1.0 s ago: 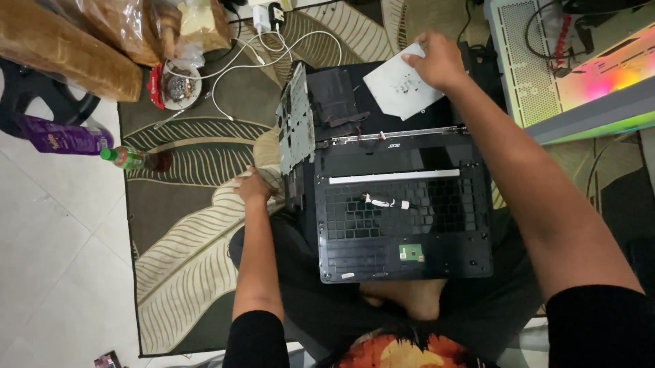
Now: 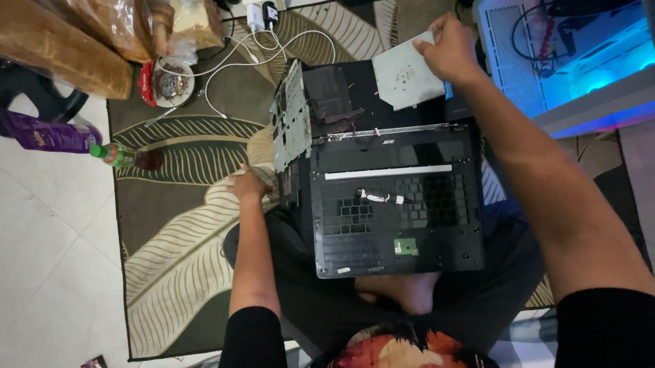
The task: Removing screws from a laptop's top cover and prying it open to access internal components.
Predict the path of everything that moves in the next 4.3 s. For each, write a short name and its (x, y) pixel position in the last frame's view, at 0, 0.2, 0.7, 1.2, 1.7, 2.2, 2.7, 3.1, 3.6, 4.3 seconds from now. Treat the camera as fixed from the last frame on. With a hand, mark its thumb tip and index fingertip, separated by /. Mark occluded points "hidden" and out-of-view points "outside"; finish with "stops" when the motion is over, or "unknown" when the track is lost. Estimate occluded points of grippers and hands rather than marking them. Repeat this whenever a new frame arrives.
silver laptop optical drive: (407, 75) (411, 72) (416, 67) (440, 71) (396, 206) (354, 188) stops
left hand: (274, 189)/(240, 164) (276, 188)/(241, 164) (274, 189)/(240, 164) (229, 167)/(208, 161) (376, 208)/(371, 192) (339, 192)/(331, 184) (343, 193)/(334, 186) stops
right hand: (416, 42)/(431, 30) (420, 37)/(437, 29) (415, 36)/(429, 26) (464, 39)/(481, 29) (429, 188)/(434, 175) (394, 110)/(384, 98) (362, 111)/(359, 107) (376, 104)/(367, 100) (372, 106)/(361, 93) (406, 88)/(383, 80)

